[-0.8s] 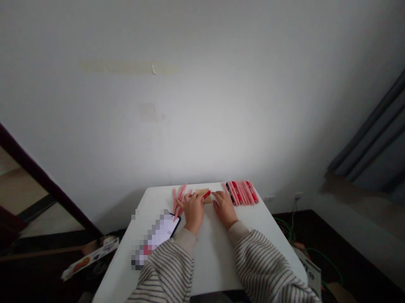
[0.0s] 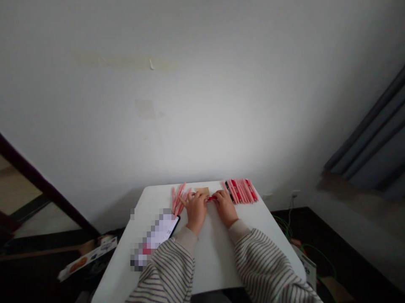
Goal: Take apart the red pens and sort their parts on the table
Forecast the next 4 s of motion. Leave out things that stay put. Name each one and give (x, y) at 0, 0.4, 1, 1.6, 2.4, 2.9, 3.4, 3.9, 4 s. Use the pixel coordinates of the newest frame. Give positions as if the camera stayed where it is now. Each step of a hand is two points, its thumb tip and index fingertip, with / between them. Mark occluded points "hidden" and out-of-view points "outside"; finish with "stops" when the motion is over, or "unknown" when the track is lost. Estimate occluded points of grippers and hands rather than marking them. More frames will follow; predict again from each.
left hand: (205, 200)/(209, 195) (204, 200)/(202, 197) stops
right hand: (215, 198)/(211, 197) (218, 196)/(216, 195) (222, 196)/(219, 194) stops

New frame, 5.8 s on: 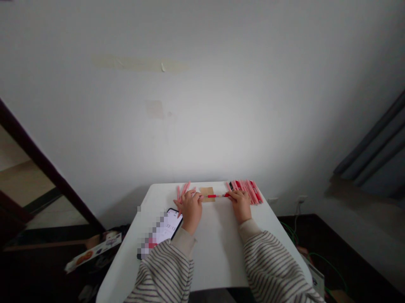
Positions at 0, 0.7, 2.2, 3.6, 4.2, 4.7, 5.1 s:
left hand: (201, 197)/(202, 196) (199, 198)/(200, 195) (200, 205)/(201, 204) (200, 203)/(200, 202) (204, 201)/(203, 197) (202, 199)/(202, 198) (203, 203)/(202, 202)

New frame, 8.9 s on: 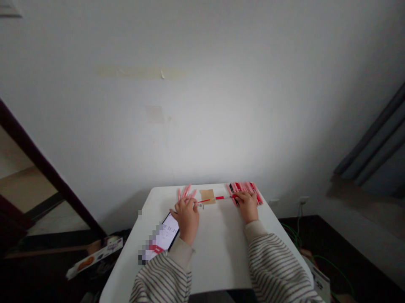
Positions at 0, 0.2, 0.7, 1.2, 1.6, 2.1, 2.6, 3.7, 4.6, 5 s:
left hand: (195, 205)/(196, 203) (192, 205)/(193, 202) (202, 211)/(203, 209) (203, 213)/(202, 210) (203, 214)/(202, 210) (205, 213)/(203, 210) (205, 214)/(205, 213) (206, 213)/(206, 211) (202, 211)/(201, 210) (203, 210)/(200, 206)

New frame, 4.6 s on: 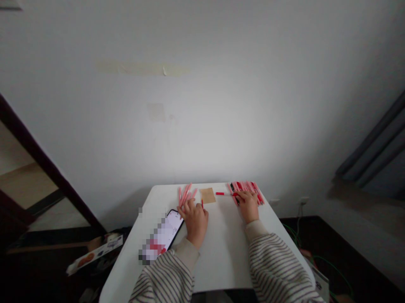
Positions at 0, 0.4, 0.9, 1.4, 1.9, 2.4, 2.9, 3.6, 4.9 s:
red pen with clear barrel: (229, 194) (227, 196) (222, 202) (223, 201) (227, 197) (228, 197) (227, 198) (224, 201) (221, 200)
red rubber pen grip: (220, 194) (218, 196) (213, 205) (210, 206) (207, 205) (206, 206) (206, 206) (207, 210) hidden
left hand: (202, 210)/(201, 208) (203, 209)/(200, 205) (207, 210)/(207, 205) (207, 210)/(208, 206) (208, 209)/(206, 206) (208, 211)/(205, 207) (207, 209)/(206, 206) (211, 209)/(211, 204) (209, 205)/(207, 202)
right hand: (238, 194)/(234, 193) (237, 195)/(232, 193) (229, 198)/(225, 197) (231, 198)/(227, 197) (235, 195)/(231, 194) (235, 196)/(231, 194) (234, 195)/(231, 194) (230, 198)/(226, 197) (227, 198)/(224, 198)

